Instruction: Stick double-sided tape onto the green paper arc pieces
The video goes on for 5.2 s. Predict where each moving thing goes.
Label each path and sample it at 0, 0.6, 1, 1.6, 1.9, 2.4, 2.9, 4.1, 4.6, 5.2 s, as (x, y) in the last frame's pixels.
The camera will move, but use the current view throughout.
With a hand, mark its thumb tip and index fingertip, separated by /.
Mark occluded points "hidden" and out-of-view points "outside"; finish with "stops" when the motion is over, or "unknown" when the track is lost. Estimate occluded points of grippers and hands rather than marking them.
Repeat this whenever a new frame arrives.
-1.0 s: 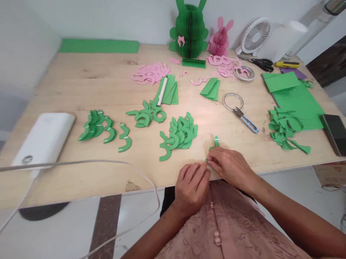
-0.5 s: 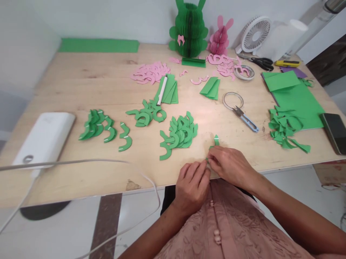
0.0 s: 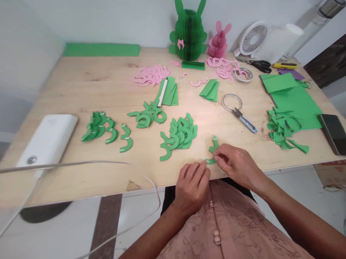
green paper double-arc piece with tape: (213, 150) (213, 150) (213, 150) (213, 150) (213, 150) (213, 150) (218, 155) (218, 158) (219, 160) (220, 161)
blue-handled thread snips: (244, 119) (244, 119) (244, 119) (244, 119) (244, 119) (244, 119) (244, 119) (246, 120) (229, 155) (229, 156)
left hand: (205, 179)/(210, 171) (205, 180)/(212, 170) (209, 179)/(216, 168) (208, 166)/(211, 163) (208, 166)/(212, 163) (213, 167)/(216, 166) (216, 155)/(212, 145) (217, 148)/(214, 149) (218, 148)/(217, 150) (220, 149)/(217, 151)
right hand: (217, 157)/(215, 161) (221, 172)/(213, 165) (226, 172)/(218, 165) (232, 169)/(224, 162) (232, 169)/(224, 162) (225, 150)/(222, 141) (224, 152)/(221, 140) (244, 125)/(245, 123) (229, 161)/(223, 154) (227, 162)/(223, 154)

